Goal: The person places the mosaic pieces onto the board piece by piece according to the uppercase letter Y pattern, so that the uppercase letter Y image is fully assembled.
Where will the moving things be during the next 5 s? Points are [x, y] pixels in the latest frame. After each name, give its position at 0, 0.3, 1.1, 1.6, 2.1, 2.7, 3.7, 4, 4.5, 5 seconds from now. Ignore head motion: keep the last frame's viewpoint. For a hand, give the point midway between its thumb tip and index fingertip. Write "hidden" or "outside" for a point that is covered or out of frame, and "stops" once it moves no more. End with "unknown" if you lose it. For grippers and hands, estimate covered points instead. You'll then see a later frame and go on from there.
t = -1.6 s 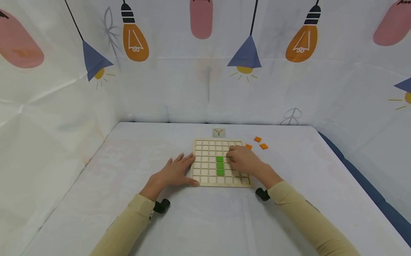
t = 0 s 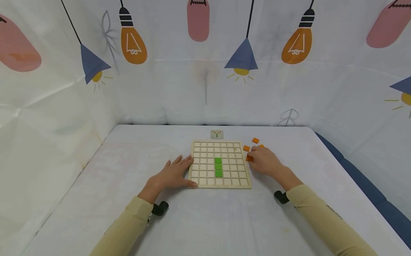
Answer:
orange square mosaic tile: [249, 159] [249, 159] [251, 158] [251, 158] [250, 157] [244, 156] [234, 154] [230, 153] [224, 152] [216, 149]
right hand: [251, 161] [251, 160] [252, 160] [252, 160] [252, 161] [246, 159] [235, 157] [231, 156] [225, 156] [216, 153]

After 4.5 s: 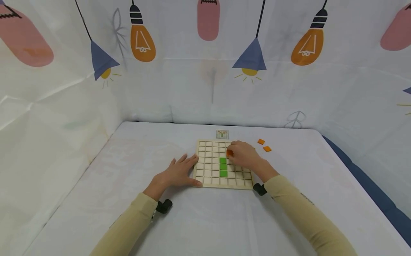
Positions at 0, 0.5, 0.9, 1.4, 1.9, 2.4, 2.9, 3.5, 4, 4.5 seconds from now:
orange square mosaic tile: [229, 153] [221, 150] [217, 149] [213, 148] [210, 146] stops
right hand: [230, 156] [221, 153] [217, 151] [213, 150] [210, 149] [208, 149] [208, 150] [208, 150] [210, 150] [213, 153]

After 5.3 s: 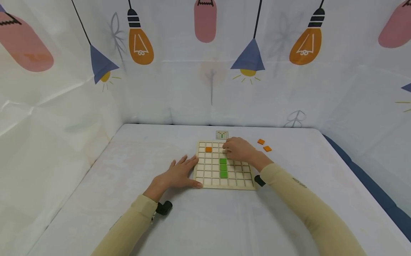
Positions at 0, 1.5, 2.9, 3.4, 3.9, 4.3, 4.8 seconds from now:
right hand: [226, 152] [252, 150] [255, 151] [256, 152] [254, 150] [252, 150] [247, 150]

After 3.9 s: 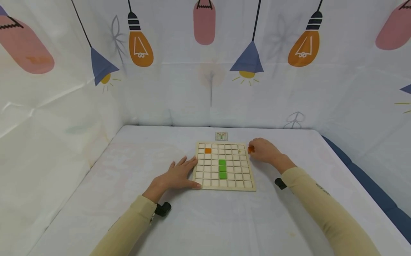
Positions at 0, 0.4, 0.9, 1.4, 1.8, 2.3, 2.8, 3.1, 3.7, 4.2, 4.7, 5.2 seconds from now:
orange square mosaic tile: [251, 149] [249, 149] [245, 149] [241, 150] [237, 151] [232, 152] [226, 153] [222, 153] [217, 154] stops
right hand: [253, 151] [251, 151] [246, 151] [243, 152] [239, 153] [233, 155] [227, 156] [223, 156] [218, 157] stops

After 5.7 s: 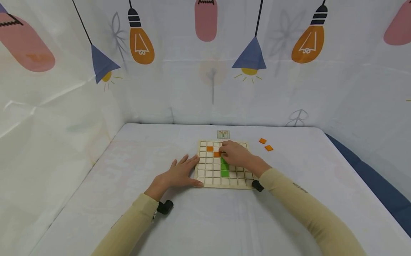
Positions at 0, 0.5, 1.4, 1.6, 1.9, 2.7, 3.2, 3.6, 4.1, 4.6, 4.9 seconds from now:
right hand: [221, 155] [226, 155] [240, 153] [244, 153] [250, 152] [263, 150] [268, 149] [271, 148] [272, 151] stops

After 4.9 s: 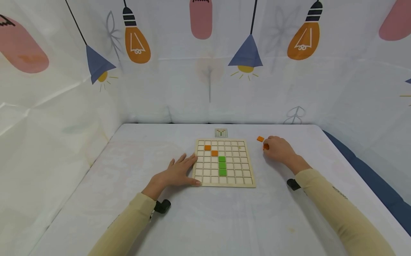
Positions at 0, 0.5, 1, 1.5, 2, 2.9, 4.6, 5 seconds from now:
orange square mosaic tile: [266, 146] [263, 148] [258, 149] [252, 150] [246, 151] [238, 151] [229, 153] [229, 153]
right hand: [268, 150] [264, 151] [260, 151] [253, 152] [247, 153] [238, 153] [228, 155] [229, 155]

